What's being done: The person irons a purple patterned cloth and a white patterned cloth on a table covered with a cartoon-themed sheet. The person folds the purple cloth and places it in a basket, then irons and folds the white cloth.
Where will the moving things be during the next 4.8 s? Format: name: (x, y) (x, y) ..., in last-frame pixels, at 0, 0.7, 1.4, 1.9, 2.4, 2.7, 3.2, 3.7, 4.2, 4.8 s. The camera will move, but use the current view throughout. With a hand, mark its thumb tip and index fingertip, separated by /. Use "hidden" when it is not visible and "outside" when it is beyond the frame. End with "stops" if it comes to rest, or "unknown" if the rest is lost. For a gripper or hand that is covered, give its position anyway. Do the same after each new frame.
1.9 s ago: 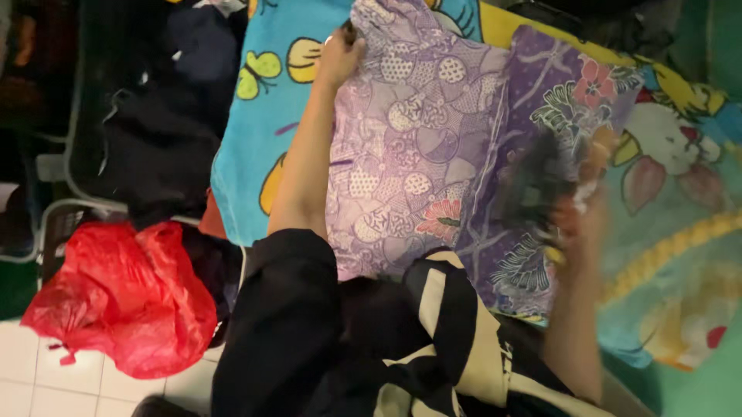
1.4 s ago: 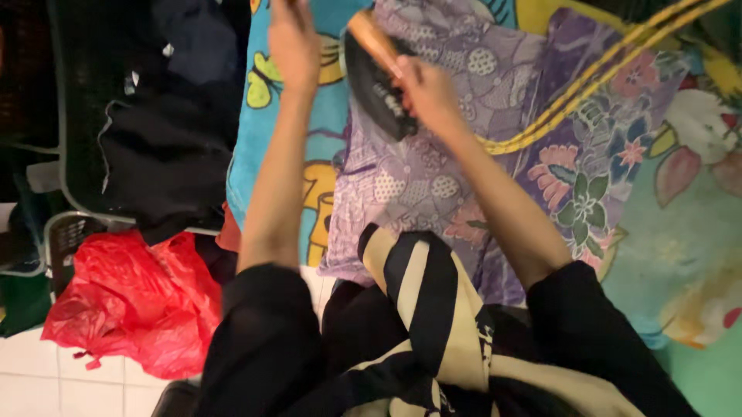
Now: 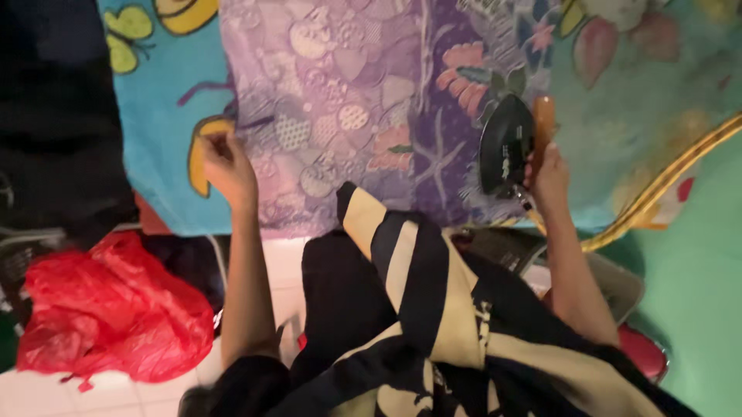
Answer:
purple patterned garment: (388, 104) (388, 104) (388, 104) (388, 104) (390, 102) (395, 105) (402, 54) (404, 70) (393, 79) (380, 51)
black iron with wooden handle: (514, 147) outside (432, 145) (557, 180) (627, 133) stops
left hand: (226, 132)/(221, 133) (226, 84)/(193, 64) (225, 78)/(192, 62) (198, 90)/(157, 77) (263, 210)/(257, 210) (257, 242)/(258, 237) (228, 63)/(207, 58) (215, 116)/(214, 115) (224, 131)/(210, 144) (443, 55)/(439, 36)
right hand: (550, 142)/(527, 159) outside (458, 142)/(458, 154) (591, 180)/(568, 193) (628, 132)/(660, 130) (520, 191)/(528, 199) (562, 56)/(550, 64) (543, 124)/(564, 97) (531, 135)/(555, 126) (513, 106)/(538, 87)

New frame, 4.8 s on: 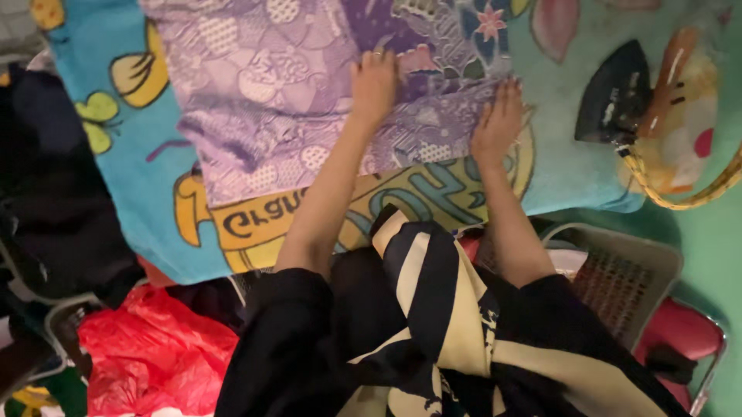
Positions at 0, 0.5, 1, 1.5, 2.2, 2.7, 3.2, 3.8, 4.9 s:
purple patterned garment: (336, 75) (349, 83) (346, 77) (353, 66) (357, 92) (343, 80) stops
black iron with wooden handle: (626, 96) (626, 96) (626, 96) (626, 96) (626, 96) (626, 96) (630, 92) (288, 150) (471, 137)
left hand: (400, 64)/(392, 46) (346, 125)/(334, 116) (244, 191)/(228, 195) (239, 190)/(226, 191) (253, 152)/(260, 162) (197, 157)/(192, 165) (222, 189)/(216, 201) (176, 179)/(177, 187) (211, 162)/(209, 170)
right hand: (487, 96)/(508, 71) (475, 89)/(499, 62) (266, 99)/(271, 96) (300, 63)/(305, 48) (341, 146)/(345, 148) (417, 90)/(421, 91) (678, 38)/(673, 50) (288, 136)/(300, 148) (495, 129)/(488, 146)

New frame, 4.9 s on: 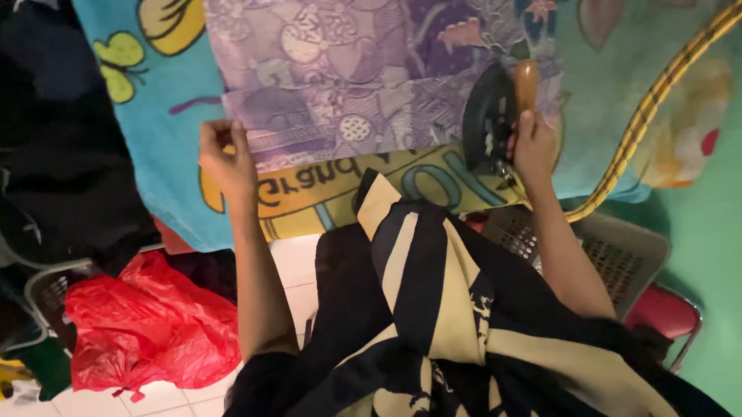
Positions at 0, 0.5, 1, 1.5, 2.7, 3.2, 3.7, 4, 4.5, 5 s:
purple patterned garment: (383, 58) (383, 58) (383, 58) (391, 36) (373, 80) (378, 80) (381, 79) (377, 80) (388, 80) (384, 84)
black iron with wooden handle: (496, 118) (450, 100) (651, 66) (649, 55) stops
left hand: (237, 121)/(234, 129) (298, 51)/(292, 53) outside outside (232, 18)/(224, 5) (223, 14)/(212, 20) (232, 9)/(224, 19) (233, 17)/(219, 21) (218, 17)/(209, 21) (237, 69)/(261, 85)
right hand: (530, 110)/(516, 127) (482, 89)/(484, 96) (703, 28)/(705, 42) unknown

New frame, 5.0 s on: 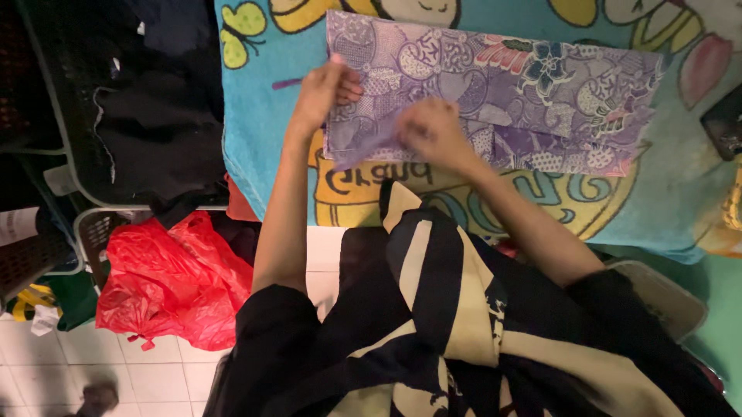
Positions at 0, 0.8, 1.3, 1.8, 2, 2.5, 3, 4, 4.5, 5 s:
black iron with wooden handle: (723, 125) (723, 125) outside (673, 96) (495, 104) (365, 19) (450, 69) outside outside outside
left hand: (338, 56)/(352, 76) (323, 56)/(318, 70) (317, 56)/(302, 50) (321, 75)/(298, 63) (327, 85)/(305, 72) (325, 97)/(302, 81) (285, 83)/(278, 82) (496, 125)/(497, 98) (471, 172)/(486, 151) (453, 151)/(439, 104)
right hand: (413, 125)/(411, 120) (535, 85)/(574, 65) outside outside/(711, 87) (550, 89)/(539, 102) (373, 3)/(384, 24) (476, 57)/(472, 75) outside (612, 126)/(623, 136) (599, 110)/(608, 86)

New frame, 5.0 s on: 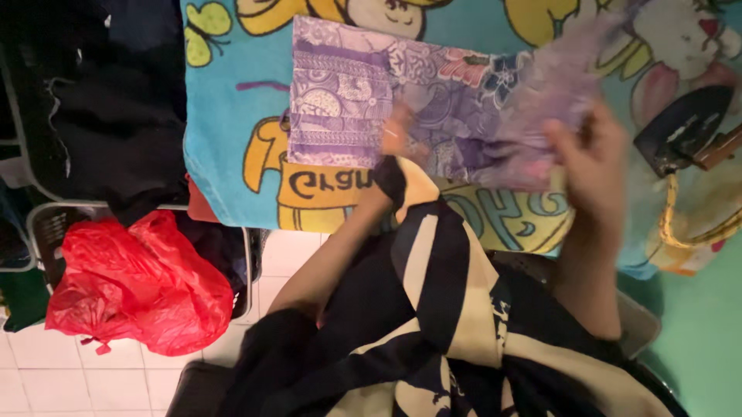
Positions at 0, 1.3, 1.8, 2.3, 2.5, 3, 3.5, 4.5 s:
purple patterned garment: (446, 110) (363, 99) outside (476, 105) stops
black iron with wooden handle: (690, 133) (690, 133) (690, 133) (690, 133) (690, 133) (690, 124) (470, 143) (459, 136)
left hand: (416, 160)/(405, 115) (448, 51)/(450, 36) outside (402, 175)/(415, 163) (391, 176)/(397, 161) (427, 63)/(440, 44) (436, 33)/(452, 29) (433, 25)/(434, 13)
right hand: (548, 128)/(556, 106) (428, 163)/(434, 154) (581, 92)/(591, 80) (503, 192)/(504, 180) (536, 188)/(536, 174) (739, 111)/(716, 110) (488, 150)/(486, 139) (449, 151)/(479, 128)

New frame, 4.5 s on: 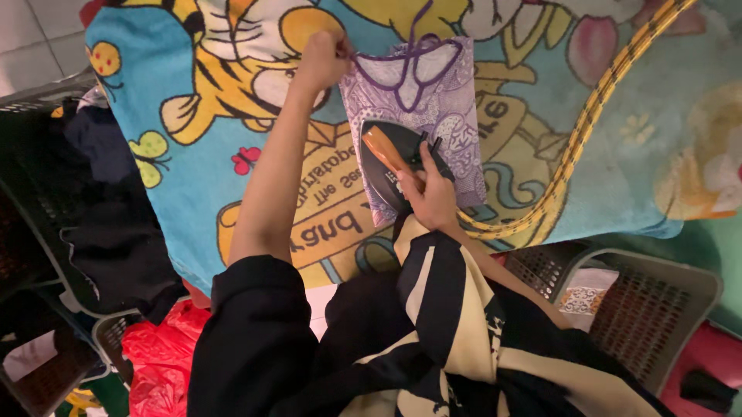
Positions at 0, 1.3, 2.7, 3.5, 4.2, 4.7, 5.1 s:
purple patterned garment: (414, 118) (414, 118) (414, 118) (414, 118) (415, 128) (468, 247) (638, 356)
black iron with wooden handle: (397, 164) (455, 163) (460, 73) (530, 151) (576, 133) stops
left hand: (352, 64)/(348, 52) (254, 67)/(245, 62) (411, 56)/(414, 25) (311, 167)/(309, 166) (386, 210)/(393, 210) (359, 185)/(387, 174) (587, 283)/(615, 258)
right hand: (400, 176)/(425, 143) (486, 162)/(472, 176) (496, 42)/(476, 69) (565, 146)/(549, 157) (432, 211)/(416, 220) (512, 313)/(534, 277) (597, 416)/(630, 403)

